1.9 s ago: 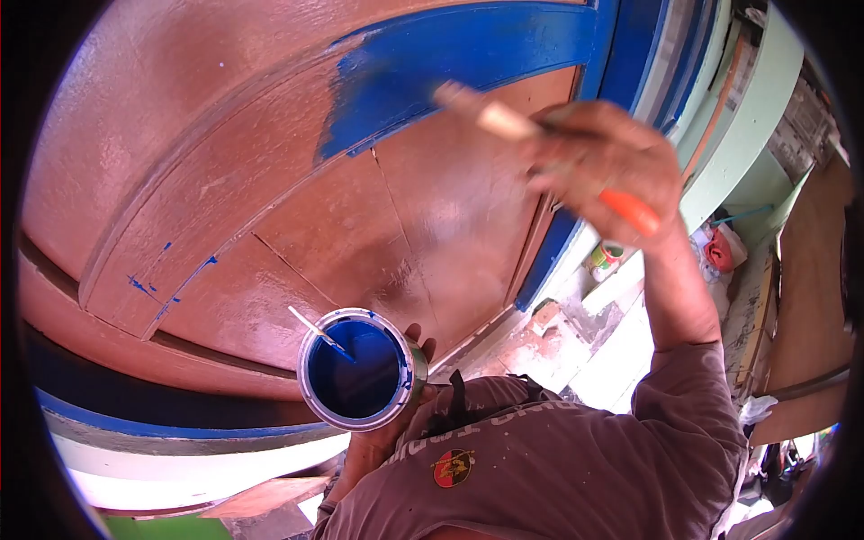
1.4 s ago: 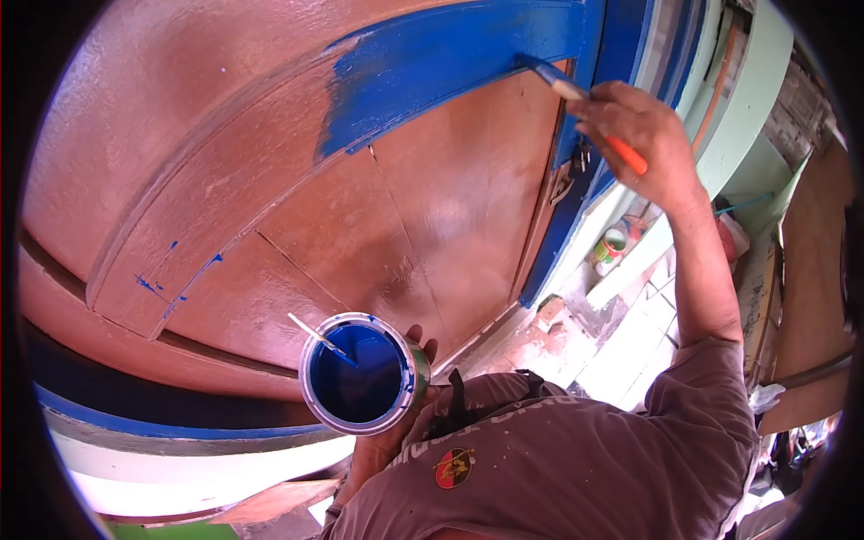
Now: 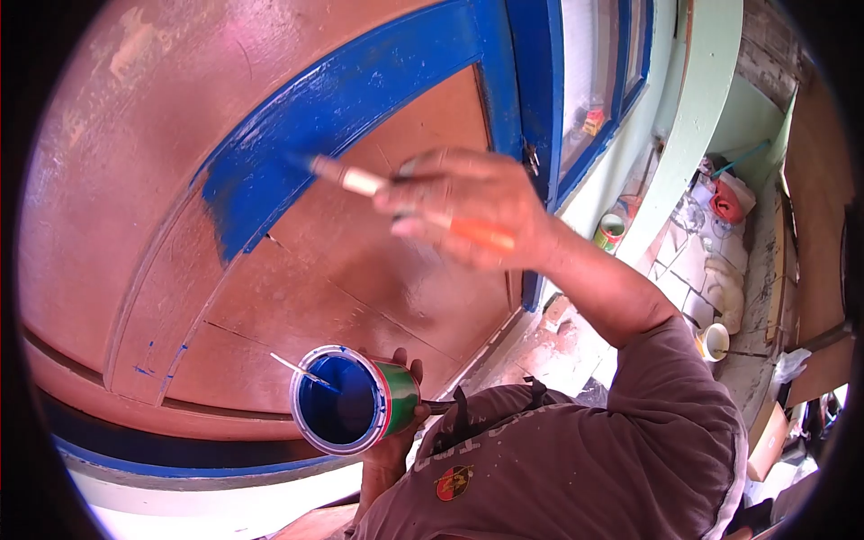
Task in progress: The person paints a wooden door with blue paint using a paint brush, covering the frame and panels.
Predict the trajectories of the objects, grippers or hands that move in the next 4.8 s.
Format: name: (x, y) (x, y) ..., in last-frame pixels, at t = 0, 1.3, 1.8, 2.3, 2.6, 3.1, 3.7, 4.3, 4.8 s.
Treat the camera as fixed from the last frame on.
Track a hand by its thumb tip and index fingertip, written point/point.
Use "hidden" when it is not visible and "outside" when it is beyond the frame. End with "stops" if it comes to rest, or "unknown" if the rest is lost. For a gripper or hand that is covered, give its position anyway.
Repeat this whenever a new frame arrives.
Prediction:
wide paint brush with orange-tipped handle: (385, 192) (318, 404) (387, 473) (443, 503) (416, 489) (305, 419) (285, 394) (232, 423) (229, 428)
open can of blue paint: (348, 400) (319, 453) (386, 500) (431, 525) (415, 527) (318, 477) (295, 452) (321, 430) (328, 422)
left hand: (336, 395)/(360, 353) (313, 450)/(351, 428) (381, 515)/(402, 484) (422, 537)/(452, 510) (406, 527)/(438, 501) (308, 464)/(342, 446) (282, 440)/(316, 420) (287, 425)/(319, 409) (280, 420)/(316, 401)
right hand: (414, 215)/(406, 197) (324, 428)/(323, 400) (393, 494)/(385, 469) (454, 520)/(440, 494) (425, 506)/(412, 479) (310, 428)/(312, 409) (281, 411)/(295, 375) (198, 434)/(197, 381) (228, 436)/(227, 415)

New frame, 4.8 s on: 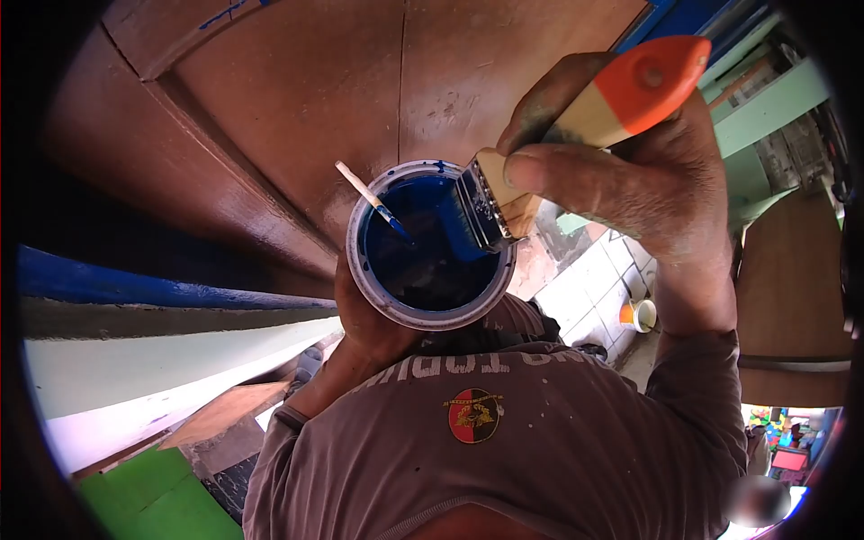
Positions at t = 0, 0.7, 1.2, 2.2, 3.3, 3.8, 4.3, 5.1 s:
wide paint brush with orange-tipped handle: (540, 165) (560, 128) (500, 166) (678, 4) outside outside (578, 25) (620, 16)
open can of blue paint: (431, 246) (426, 229) (402, 209) (400, 214) (405, 219) (400, 222) stops
left hand: (339, 240)/(410, 215) (350, 222)/(416, 202) (437, 263)/(420, 208) (340, 206)/(433, 192) (352, 212)/(442, 200) (354, 216)/(440, 203) (350, 218)/(438, 202) (375, 223)/(445, 213)
right hand: (506, 190)/(515, 140) (574, 121)/(560, 89) (561, 146)/(518, 133) (694, 20)/(681, 10) (662, 6)/(664, 2) (633, 5)/outside (593, 37)/(611, 18) (632, 33)/(636, 37)

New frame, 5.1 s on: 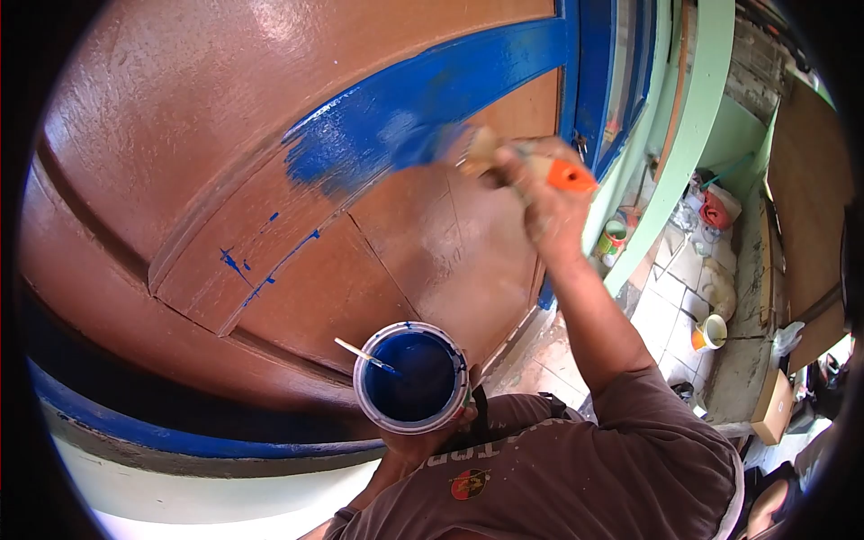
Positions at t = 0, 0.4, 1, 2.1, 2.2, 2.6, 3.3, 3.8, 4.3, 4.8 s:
wide paint brush with orange-tipped handle: (486, 153) (477, 164) outside (156, 89) (141, 128) (71, 219) (82, 192) (103, 198) (126, 163) (218, 46)
open can of blue paint: (412, 378) (411, 383) (420, 382) (426, 376) (428, 376) (427, 377) (427, 380) (436, 374) (420, 384) (432, 376)
left hand: (389, 382)/(443, 358) (379, 390)/(440, 364) (367, 377)/(434, 353) (370, 378)/(420, 349) (368, 377)/(421, 349) unknown
right hand: (500, 163)/(509, 158) (470, 177)/(488, 158) outside (125, 35)/(154, 57) (110, 79)/(138, 94) unknown

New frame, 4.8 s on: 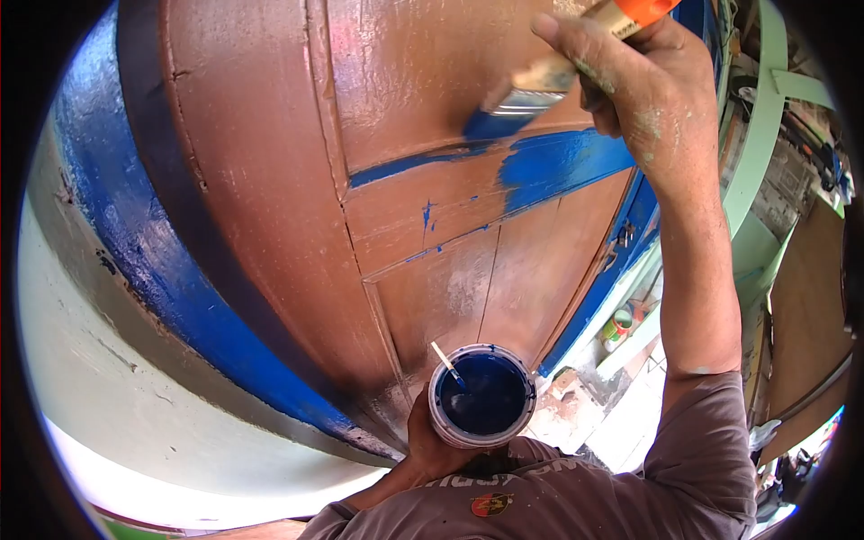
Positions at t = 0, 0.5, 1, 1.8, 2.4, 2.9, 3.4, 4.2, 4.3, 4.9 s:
wide paint brush with orange-tipped handle: (553, 73) (567, 87) (491, 72) (603, 97) (544, 84) (595, 106) (512, 105) (541, 164) (509, 189) (480, 219)
open can of blue paint: (482, 396) (481, 397) (480, 396) (486, 394) (477, 395) (474, 399) (467, 407) (475, 400) stops
right hand: (544, 17)/(559, 50) (559, 38)/(571, 68) (482, 17)/(510, 52) (595, 73)/(609, 91) (541, 54)/(557, 80) (586, 84)/(606, 99) (492, 86)/(515, 101) (552, 161)/(555, 138) (513, 199)/(523, 170) (483, 244)/(501, 224)

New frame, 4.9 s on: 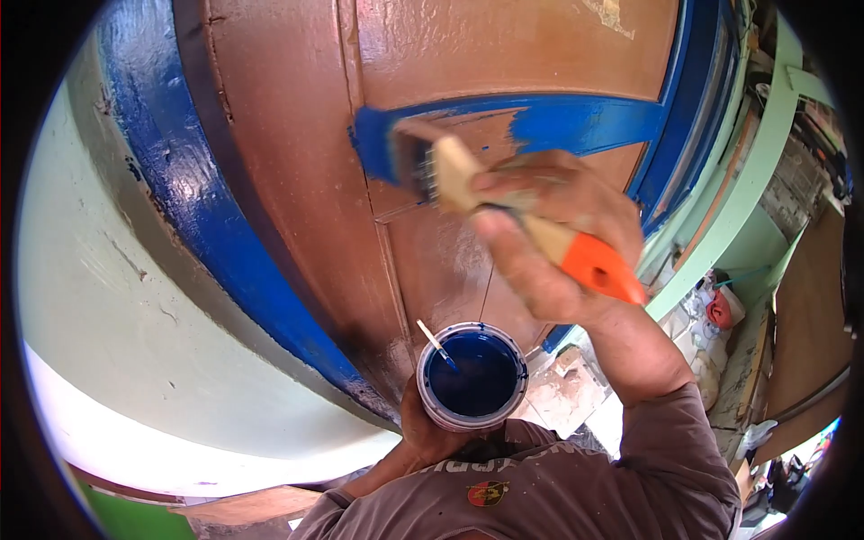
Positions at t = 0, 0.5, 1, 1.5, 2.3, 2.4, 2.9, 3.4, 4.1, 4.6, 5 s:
wide paint brush with orange-tipped handle: (473, 186) (459, 199) (572, 164) (594, 161) (615, 167) (595, 164) (595, 172) (671, 143) (656, 156) (665, 150) (614, 171)
open can of blue paint: (471, 377) (470, 377) (469, 373) (469, 371) (470, 373) (468, 375) (467, 362) (490, 353) (516, 343) (516, 352) (465, 380)
left hand: (406, 363)/(477, 354) (414, 363)/(478, 359) (417, 359)/(487, 353) (423, 358)/(482, 349) (431, 363)/(488, 358) (431, 367)/(485, 359) (455, 342)/(505, 341) (489, 325)/(530, 319) (514, 322)/(545, 316) (516, 324)/(548, 315) (447, 359)/(489, 350)
right hand: (476, 214)/(495, 193) (471, 236)/(473, 224) (555, 207)/(555, 185) (591, 193)/(597, 181) (605, 176)/(613, 169) (580, 188)/(590, 179) (587, 190)/(600, 174) (671, 144)/(674, 140) (653, 170)/(656, 164) (664, 152)/(666, 149) (606, 176)/(614, 167)

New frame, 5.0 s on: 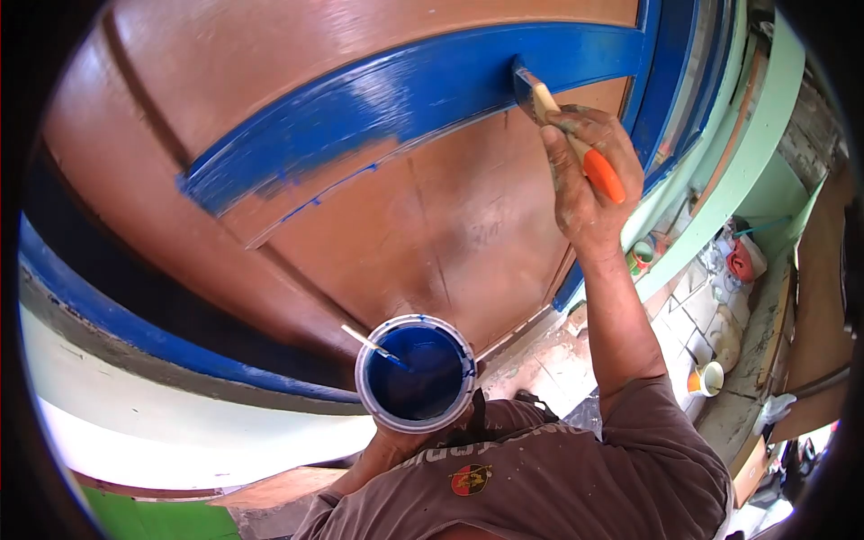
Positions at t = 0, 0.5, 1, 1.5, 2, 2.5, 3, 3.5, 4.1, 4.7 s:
wide paint brush with orange-tipped handle: (556, 121) (332, 234) (477, 161) (285, 202) (462, 124) (605, 99) (493, 259) (361, 343) (359, 355) (412, 323)
open can of blue paint: (416, 374) (386, 387) (391, 381) (387, 379) (401, 369) (403, 371) (402, 375) (396, 373) (404, 368) (379, 349)
left hand: (396, 352)/(443, 341) (386, 380)/(409, 362) (362, 357)/(411, 354) (362, 356)/(412, 352) (371, 366)/(417, 365) (369, 373)/(414, 372) (354, 361)/(399, 352) (342, 365)/(382, 347) (348, 360)/(397, 346) (329, 348)/(379, 336)
right hand: (545, 130)/(556, 115) (340, 262)/(327, 246) (484, 183)/(477, 172) (310, 214)/(285, 209) (490, 142)/(470, 124) (609, 109)/(604, 96) (524, 198)/(509, 164) (353, 349)/(361, 326) (353, 374)/(359, 329) (442, 302)/(432, 291)

